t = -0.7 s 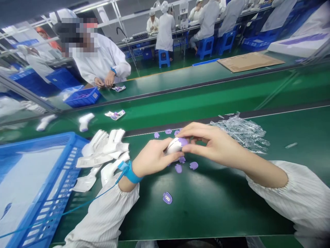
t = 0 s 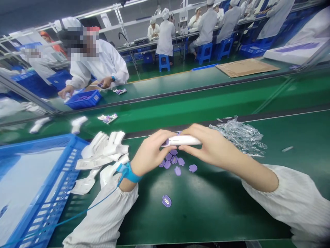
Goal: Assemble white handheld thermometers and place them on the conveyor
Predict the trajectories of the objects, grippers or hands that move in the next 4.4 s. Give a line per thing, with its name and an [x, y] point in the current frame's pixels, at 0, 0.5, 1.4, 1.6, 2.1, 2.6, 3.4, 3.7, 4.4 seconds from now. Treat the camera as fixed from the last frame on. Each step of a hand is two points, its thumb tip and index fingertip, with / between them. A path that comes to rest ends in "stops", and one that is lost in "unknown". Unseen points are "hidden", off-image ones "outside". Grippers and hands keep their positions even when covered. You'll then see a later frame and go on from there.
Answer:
white handheld thermometer: [181, 141] [179, 130] [187, 143] [180, 138] [170, 90] [162, 110] stops
purple battery cover: hidden hidden [213, 157] [206, 154] [165, 133] [128, 115] stops
purple oval cover with metal contact: [167, 200] [167, 200] [167, 200] [167, 200] [167, 200] [167, 200] [203, 167] [174, 136] hidden
left hand: [174, 145]/[177, 136] [174, 144]/[173, 123] [171, 143]/[175, 131] [167, 138]/[169, 122] [186, 204]/[191, 181] [167, 153]/[167, 140] [172, 153]/[172, 141] [169, 150]/[168, 138] [166, 151]/[167, 143]
right hand: [182, 144]/[181, 138] [182, 131]/[182, 137] [179, 142]/[188, 152] [181, 134]/[180, 142] [172, 102]/[174, 96] [228, 123]/[222, 121] [200, 169]/[194, 164] [173, 138]/[169, 135] outside

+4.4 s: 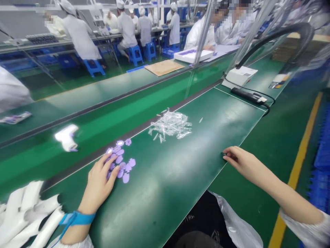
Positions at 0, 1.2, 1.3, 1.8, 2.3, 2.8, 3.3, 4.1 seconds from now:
left hand: [118, 166]/[118, 157] [118, 163]/[122, 157] [118, 163]/[122, 157] [113, 163]/[116, 157] [103, 161]/[110, 164] [96, 162]/[106, 160] [99, 162]/[109, 163] [102, 162]/[112, 165]
right hand: [223, 152]/[224, 153] [120, 86]/[117, 83] [135, 72]/[120, 83] [133, 85]/[116, 85] [104, 154]/[104, 153] [118, 138]/[123, 138] [152, 94]/[148, 106] [153, 89]/[150, 108]

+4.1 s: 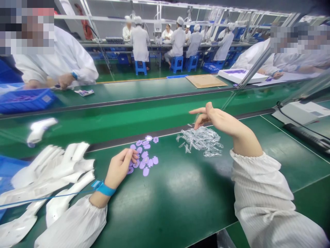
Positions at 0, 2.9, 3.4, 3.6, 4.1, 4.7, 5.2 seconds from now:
left hand: [132, 150]/[136, 155] [126, 152]/[130, 159] [125, 157]/[130, 165] [125, 161]/[126, 166] stops

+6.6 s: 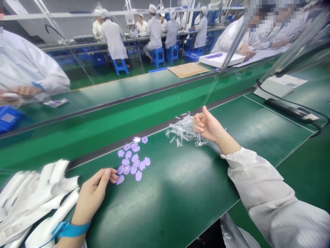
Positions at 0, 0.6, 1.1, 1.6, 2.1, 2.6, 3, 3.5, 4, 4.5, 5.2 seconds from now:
right hand: [203, 104]/[199, 121] [241, 76]/[230, 94] [215, 104]/[209, 128] [222, 113]/[214, 134] [191, 138]/[189, 143] [172, 151]/[168, 140] [173, 149]/[169, 137] [173, 150]/[170, 142] [173, 152]/[169, 142] [172, 153]/[171, 143] [174, 150]/[172, 143]

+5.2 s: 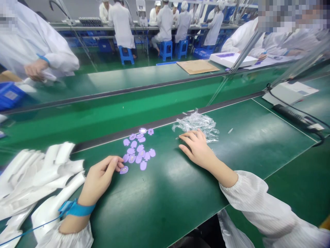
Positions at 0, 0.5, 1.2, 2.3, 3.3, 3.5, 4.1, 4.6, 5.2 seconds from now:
right hand: [180, 145]/[178, 138] [178, 146]/[177, 137] [174, 152]/[174, 138] [191, 114]/[192, 120] [188, 119]/[186, 118] [182, 125]/[183, 123] [180, 139]/[180, 133] [202, 115]/[198, 116] [220, 117]/[215, 117]

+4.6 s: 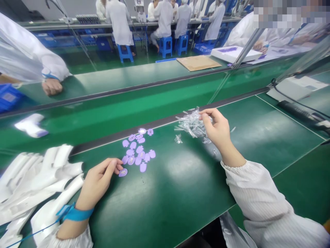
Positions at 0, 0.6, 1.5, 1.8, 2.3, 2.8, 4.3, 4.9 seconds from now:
right hand: [203, 114]/[199, 115] [222, 115]/[216, 115] [218, 113]/[211, 109] [210, 106]/[198, 107] [229, 98]/[209, 103] [214, 99]/[201, 113] [240, 102]/[229, 107] [225, 112]/[223, 110]

